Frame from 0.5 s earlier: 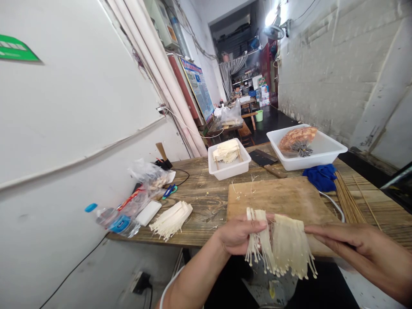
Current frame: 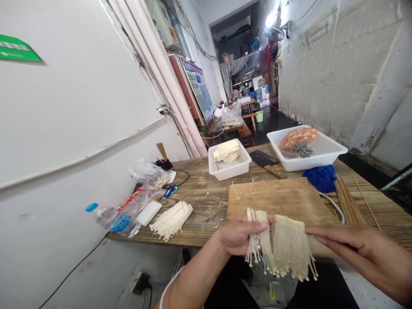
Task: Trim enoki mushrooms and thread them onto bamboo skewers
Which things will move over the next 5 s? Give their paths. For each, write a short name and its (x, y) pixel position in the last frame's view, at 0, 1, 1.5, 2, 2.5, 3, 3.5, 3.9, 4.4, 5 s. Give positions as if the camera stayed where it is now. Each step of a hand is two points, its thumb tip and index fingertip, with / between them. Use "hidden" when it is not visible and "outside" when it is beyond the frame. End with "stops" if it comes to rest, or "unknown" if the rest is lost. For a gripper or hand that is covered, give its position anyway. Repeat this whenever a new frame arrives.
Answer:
enoki mushrooms on bamboo skewer: (290, 243) (295, 245) (296, 247) (298, 248) (299, 249) (298, 251) (294, 251) (288, 250) (285, 234) (278, 237)
small enoki mushroom bunch: (259, 236) (260, 237) (261, 239) (263, 240) (264, 241) (264, 242) (263, 242) (260, 238) (253, 228) (250, 227)
left hand: (264, 227)/(279, 221) (269, 226)/(286, 224) (268, 228)/(285, 224) (270, 229)/(290, 228) (273, 229)/(293, 228) (274, 232)/(295, 232) (276, 232)/(297, 234) (277, 232)/(293, 215) (269, 214)/(274, 215) (270, 217)/(269, 222)
right hand: (321, 238)/(296, 225) (324, 241)/(300, 226) (326, 243)/(302, 227) (327, 245)/(302, 228) (328, 245)/(302, 228) (326, 245)/(301, 229) (320, 244)/(297, 232) (312, 237)/(293, 229) (314, 233)/(301, 224) (300, 236)/(293, 236)

